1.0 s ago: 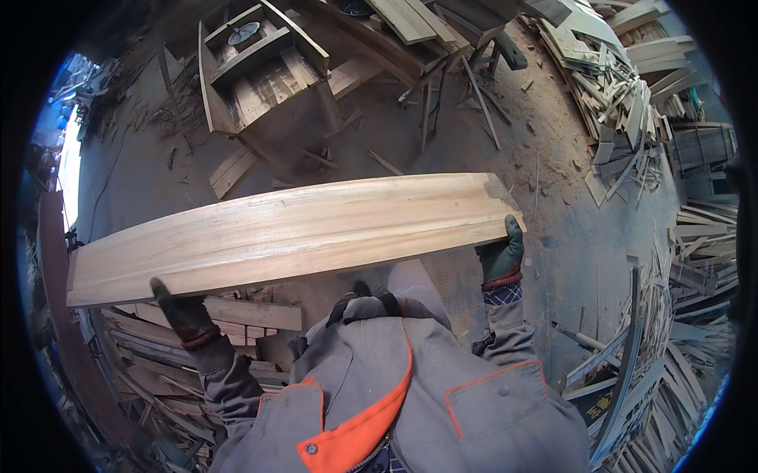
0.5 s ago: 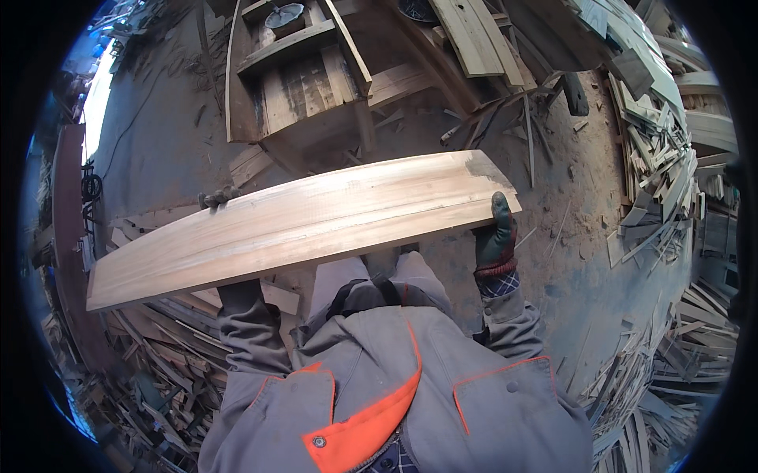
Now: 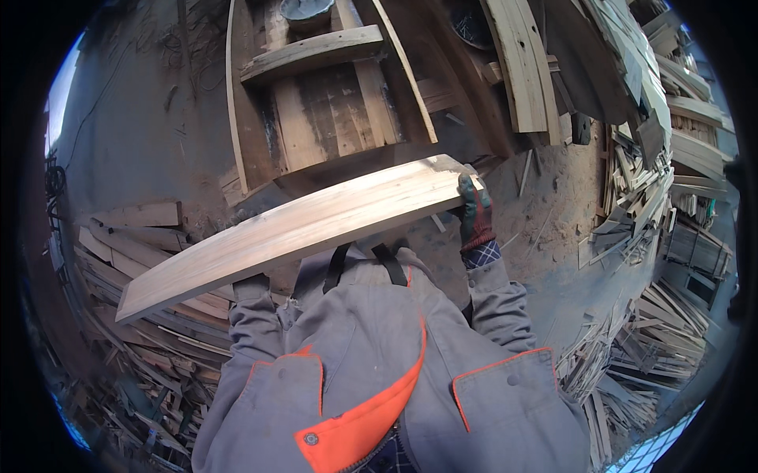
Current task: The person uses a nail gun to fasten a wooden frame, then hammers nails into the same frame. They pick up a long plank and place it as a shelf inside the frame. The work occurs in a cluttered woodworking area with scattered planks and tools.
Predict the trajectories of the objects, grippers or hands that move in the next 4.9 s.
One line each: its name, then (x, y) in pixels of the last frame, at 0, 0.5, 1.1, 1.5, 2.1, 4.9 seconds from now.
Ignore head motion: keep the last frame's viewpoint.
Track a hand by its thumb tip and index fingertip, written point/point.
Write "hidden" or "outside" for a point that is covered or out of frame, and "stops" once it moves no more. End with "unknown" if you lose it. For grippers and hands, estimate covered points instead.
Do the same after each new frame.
long pale wooden plank: (314, 225) (294, 196) (294, 190) (281, 191) (231, 251) (241, 242)
left hand: (211, 220)/(231, 195) (195, 202)/(214, 181) (193, 200)/(210, 180) (196, 200)/(212, 179) (194, 232)/(209, 205) (116, 317)/(114, 304)
right hand: (468, 179)/(461, 172) (435, 168)/(430, 166) (425, 169)/(429, 160) (437, 157)/(434, 166) (417, 212)/(421, 172) (603, 231)/(578, 175)

